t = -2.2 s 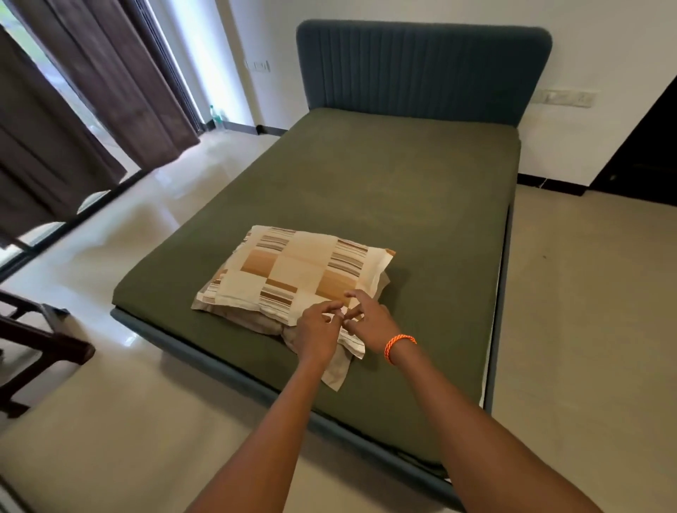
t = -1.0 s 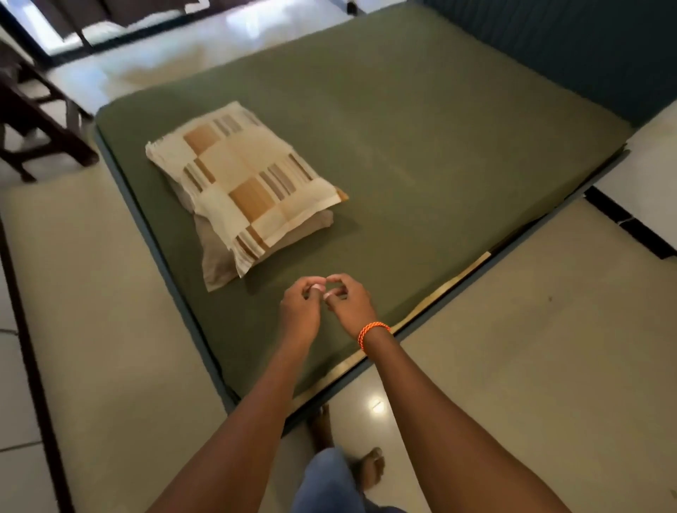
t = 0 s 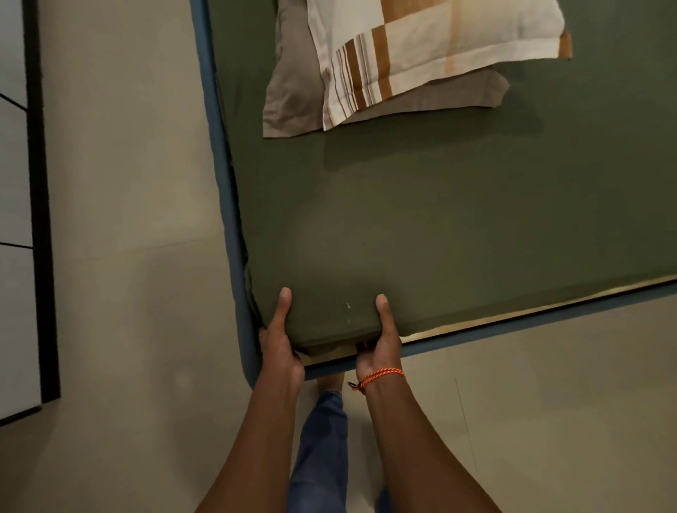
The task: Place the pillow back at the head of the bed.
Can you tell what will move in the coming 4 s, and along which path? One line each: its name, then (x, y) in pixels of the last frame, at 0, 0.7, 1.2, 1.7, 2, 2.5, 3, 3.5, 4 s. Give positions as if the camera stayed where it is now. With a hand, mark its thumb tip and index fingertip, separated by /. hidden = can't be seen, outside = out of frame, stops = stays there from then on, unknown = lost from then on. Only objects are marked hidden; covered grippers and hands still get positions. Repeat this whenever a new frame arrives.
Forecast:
cream and brown patterned pillow: (434, 32) (434, 32) (434, 32) (434, 32) (434, 32) outside outside outside outside
mattress with olive green sheet: (497, 169) (507, 178) (580, 6) stops
left hand: (293, 293)/(288, 301) (294, 320)/(288, 325) (314, 300)/(297, 279) (344, 152)/(343, 134) outside outside outside unknown
right hand: (374, 301)/(374, 303) (381, 323)/(384, 330) (354, 293)/(375, 274) (376, 174)/(385, 152) outside outside outside outside outside

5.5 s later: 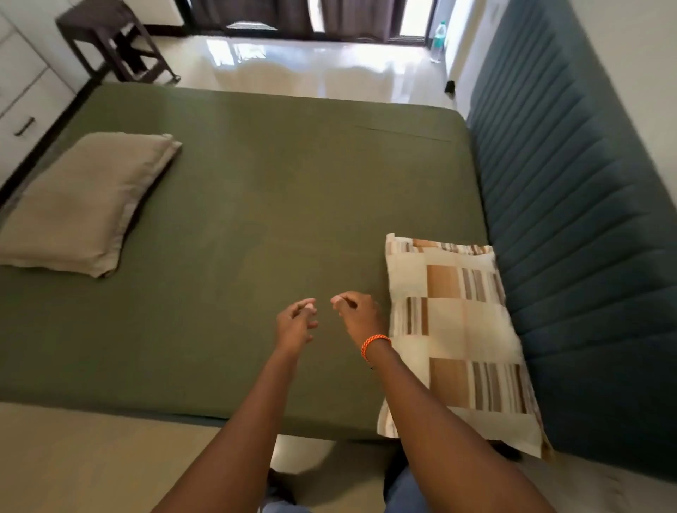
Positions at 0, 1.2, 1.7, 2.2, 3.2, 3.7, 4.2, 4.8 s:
plain taupe pillow: (87, 199) (87, 199) (87, 199) (87, 199) (110, 224) (133, 251) (199, 275) (300, 320)
left hand: (309, 309)/(316, 303) (50, 303)/(60, 296) (40, 268)/(48, 262) (30, 228)/(36, 228) (5, 191)/(5, 203) (7, 226)/(5, 218) (52, 262)/(49, 258) (168, 326)/(161, 323)
right hand: (337, 301)/(333, 308) (78, 299)/(65, 303) (83, 260)/(76, 262) (59, 256)/(48, 254) (80, 207)/(80, 209) (92, 213)/(95, 218) (164, 253)/(167, 267) (315, 328)/(327, 334)

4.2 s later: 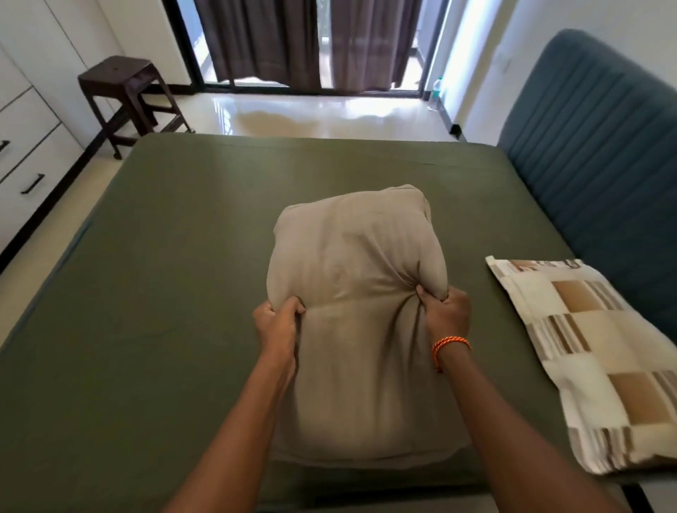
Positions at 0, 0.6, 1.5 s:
plain taupe pillow: (362, 317) (612, 378) (583, 245)
left hand: (303, 309)/(300, 304) (585, 364)/(585, 360) (563, 235)/(569, 228)
right hand: (419, 288)/(425, 303) outside (639, 221)/(638, 232)

